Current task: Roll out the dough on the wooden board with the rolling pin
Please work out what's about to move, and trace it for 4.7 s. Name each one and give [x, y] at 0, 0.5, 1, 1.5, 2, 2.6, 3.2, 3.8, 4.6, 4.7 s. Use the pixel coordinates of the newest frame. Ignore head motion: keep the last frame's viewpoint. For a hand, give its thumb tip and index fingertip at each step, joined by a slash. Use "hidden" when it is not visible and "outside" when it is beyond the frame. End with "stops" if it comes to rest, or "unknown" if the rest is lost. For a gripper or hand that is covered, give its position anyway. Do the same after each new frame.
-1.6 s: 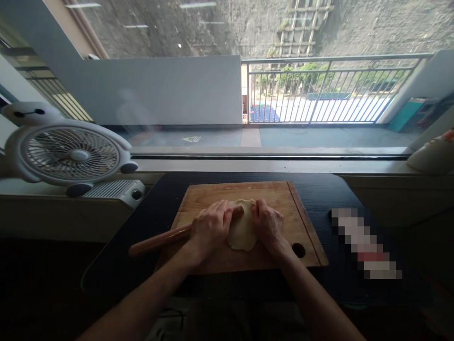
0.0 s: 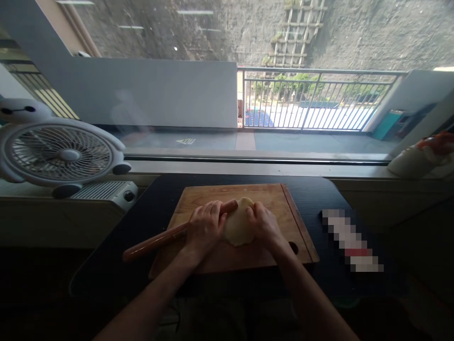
wooden rolling pin: [181, 231] [181, 224] [182, 223] [178, 229] [182, 234] [201, 208] [203, 204] [204, 201] [205, 198] [199, 206]
left hand: [227, 215]/[225, 205] [226, 203]/[224, 201] [223, 200]/[221, 193] [224, 198]/[218, 201] [228, 218]/[223, 221] [230, 205]/[228, 198] [238, 190]/[237, 191] [239, 183]/[235, 186] [235, 183]/[234, 188] [229, 199]/[229, 202]

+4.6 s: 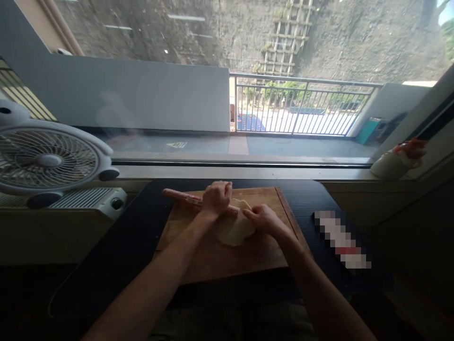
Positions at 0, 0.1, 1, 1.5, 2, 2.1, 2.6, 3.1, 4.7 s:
wooden rolling pin: [200, 202] [194, 210] [180, 229] [188, 218] [196, 204] [193, 208] [174, 226] [173, 233] [185, 211]
flat round of dough: [235, 224] [233, 223] [226, 228] [229, 228] [227, 230] [227, 229] [227, 234] stops
left hand: [230, 186]/[229, 191] [224, 202]/[224, 205] [212, 235]/[217, 218] [216, 218]/[218, 210] [223, 185]/[221, 191] [218, 197]/[217, 203] [208, 215]/[208, 216] [210, 237]/[211, 217] [226, 195]/[223, 198]
right hand: [244, 212]/[249, 222] [243, 212]/[246, 220] [237, 210]/[239, 215] [241, 208]/[240, 201] [242, 219]/[244, 227] [240, 221]/[243, 226] [241, 212]/[239, 207] [242, 213]/[242, 203] [243, 215]/[245, 220]

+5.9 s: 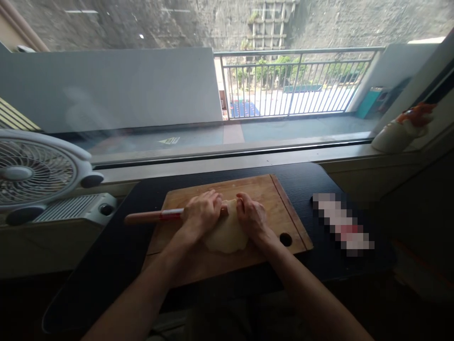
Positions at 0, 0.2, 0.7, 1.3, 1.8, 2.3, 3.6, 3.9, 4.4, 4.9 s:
wooden rolling pin: [177, 214] [166, 240] [164, 246] [165, 242] [169, 240] [173, 219] [189, 203] [176, 218] [191, 204] [189, 206]
flat round of dough: [226, 228] [227, 224] [223, 222] [221, 223] [222, 223] [223, 228] [221, 232] [221, 221] [221, 232] [222, 232]
left hand: [220, 199]/[220, 195] [212, 242]/[214, 224] [214, 238]/[214, 220] [211, 231]/[214, 216] [214, 229]/[215, 213] [217, 196]/[220, 196] [223, 182]/[223, 186] [209, 215]/[210, 220] [221, 193]/[222, 189] [220, 198]/[222, 192]
right hand: [239, 199]/[237, 195] [239, 201]/[240, 204] [232, 207]/[235, 212] [235, 206]/[234, 208] [235, 206]/[234, 207] [234, 210]/[239, 218] [237, 208]/[240, 214] [232, 206]/[234, 210] [236, 208]/[235, 209] [236, 206]/[235, 208]

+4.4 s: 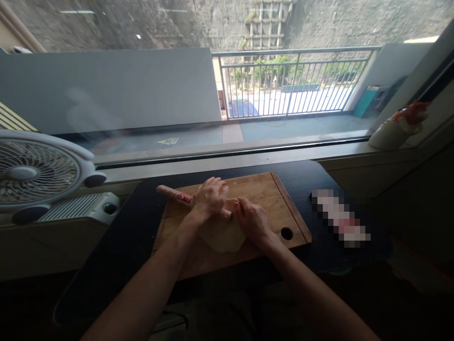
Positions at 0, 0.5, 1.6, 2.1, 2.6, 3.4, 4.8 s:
wooden rolling pin: [194, 202] [191, 204] [176, 223] [197, 203] [200, 200] [196, 206] [209, 200]
flat round of dough: [223, 228] [224, 229] [215, 218] [228, 227] [228, 227] [230, 224] [233, 222]
left hand: [223, 191]/[223, 187] [222, 196]/[223, 190] [202, 227]/[200, 234] [223, 194]/[225, 191] [229, 188]/[227, 185] [214, 205]/[215, 197] [224, 204]/[226, 192]

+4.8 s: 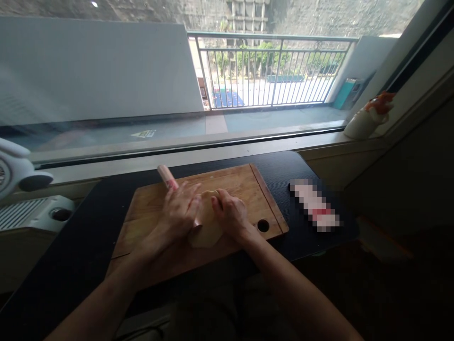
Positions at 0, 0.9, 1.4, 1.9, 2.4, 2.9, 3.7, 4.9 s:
wooden rolling pin: [179, 198] [152, 213] [180, 205] [187, 202] [115, 237] [123, 229] [121, 252] [123, 232]
flat round of dough: [206, 220] [193, 217] [207, 225] [210, 223] [203, 227] [203, 217] [205, 216] [201, 218]
left hand: [196, 201]/[200, 188] [166, 221]/[174, 223] [191, 195]/[195, 182] [191, 190]/[201, 187] [164, 203]/[166, 212] [184, 192]/[184, 188] [192, 210]/[188, 194] [190, 189]/[187, 186]
right hand: [215, 198]/[216, 196] [203, 202]/[209, 202] [213, 201]/[215, 202] [216, 197]/[216, 201] [210, 199]/[216, 205] [220, 202]/[220, 201] stops

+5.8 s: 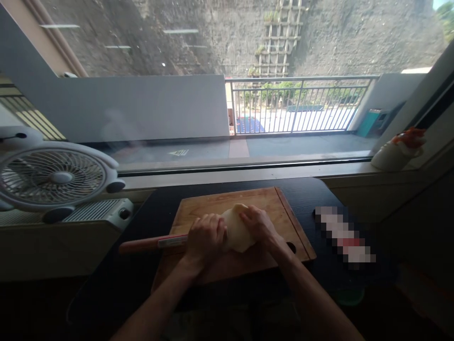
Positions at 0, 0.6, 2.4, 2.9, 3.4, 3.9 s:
wooden rolling pin: [173, 242] [184, 231] [190, 214] [194, 211] stops
flat round of dough: [237, 228] [235, 232] [228, 234] stops
left hand: [223, 222]/[220, 229] [217, 228]/[218, 215] [225, 207]/[226, 201] [229, 197]/[228, 194] [231, 195]/[228, 187] [232, 193]/[228, 190]

